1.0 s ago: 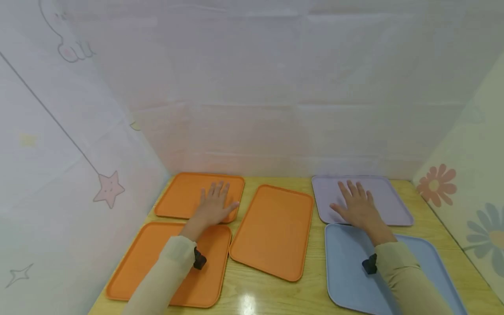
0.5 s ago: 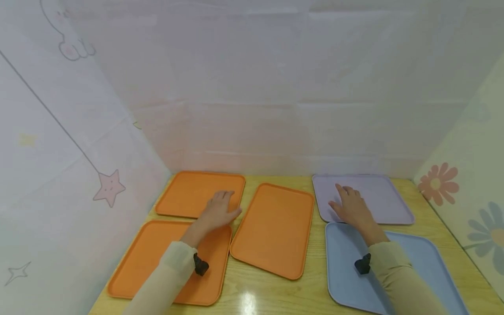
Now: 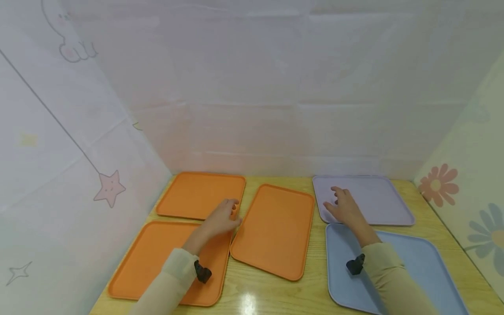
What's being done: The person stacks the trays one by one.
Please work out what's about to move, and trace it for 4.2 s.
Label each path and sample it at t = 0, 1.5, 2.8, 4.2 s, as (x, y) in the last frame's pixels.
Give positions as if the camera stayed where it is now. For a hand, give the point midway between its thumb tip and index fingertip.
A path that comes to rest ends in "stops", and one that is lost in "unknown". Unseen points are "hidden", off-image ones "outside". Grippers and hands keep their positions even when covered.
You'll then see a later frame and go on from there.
left hand: (234, 211) (238, 222) (242, 230) (242, 230)
right hand: (322, 196) (304, 217) (305, 202) (397, 228)

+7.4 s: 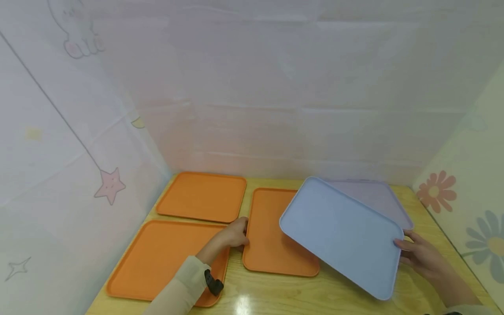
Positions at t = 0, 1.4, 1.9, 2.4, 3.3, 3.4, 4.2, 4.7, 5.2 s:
light blue tray: (343, 234) (295, 217) (289, 217) (283, 221) (279, 228) stops
left hand: (243, 230) (250, 214) (247, 214) (242, 211) (242, 212) (242, 213) (243, 215) (244, 215) (243, 222)
right hand: (389, 236) (331, 240) (322, 241) (315, 228) (307, 220) stops

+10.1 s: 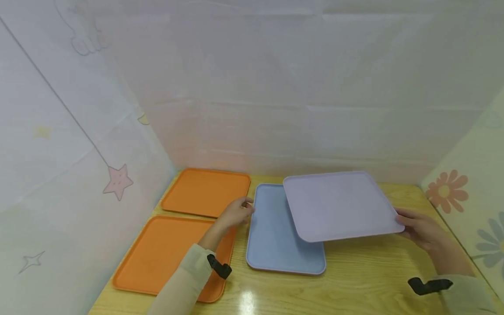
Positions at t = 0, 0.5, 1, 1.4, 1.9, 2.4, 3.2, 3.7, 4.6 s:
lavender tray: hidden (323, 218) (310, 233) (306, 242) (305, 228) (298, 212) (294, 219) (291, 222) (288, 224)
left hand: (247, 205) (249, 194) (260, 207) (262, 223) (263, 223) (257, 216) (255, 222) (253, 225) (250, 228)

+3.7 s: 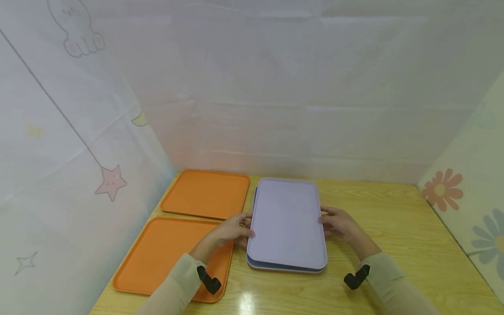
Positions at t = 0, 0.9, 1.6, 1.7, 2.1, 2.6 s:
left hand: (249, 225) (247, 228) (227, 219) (221, 217) (198, 213) (175, 209)

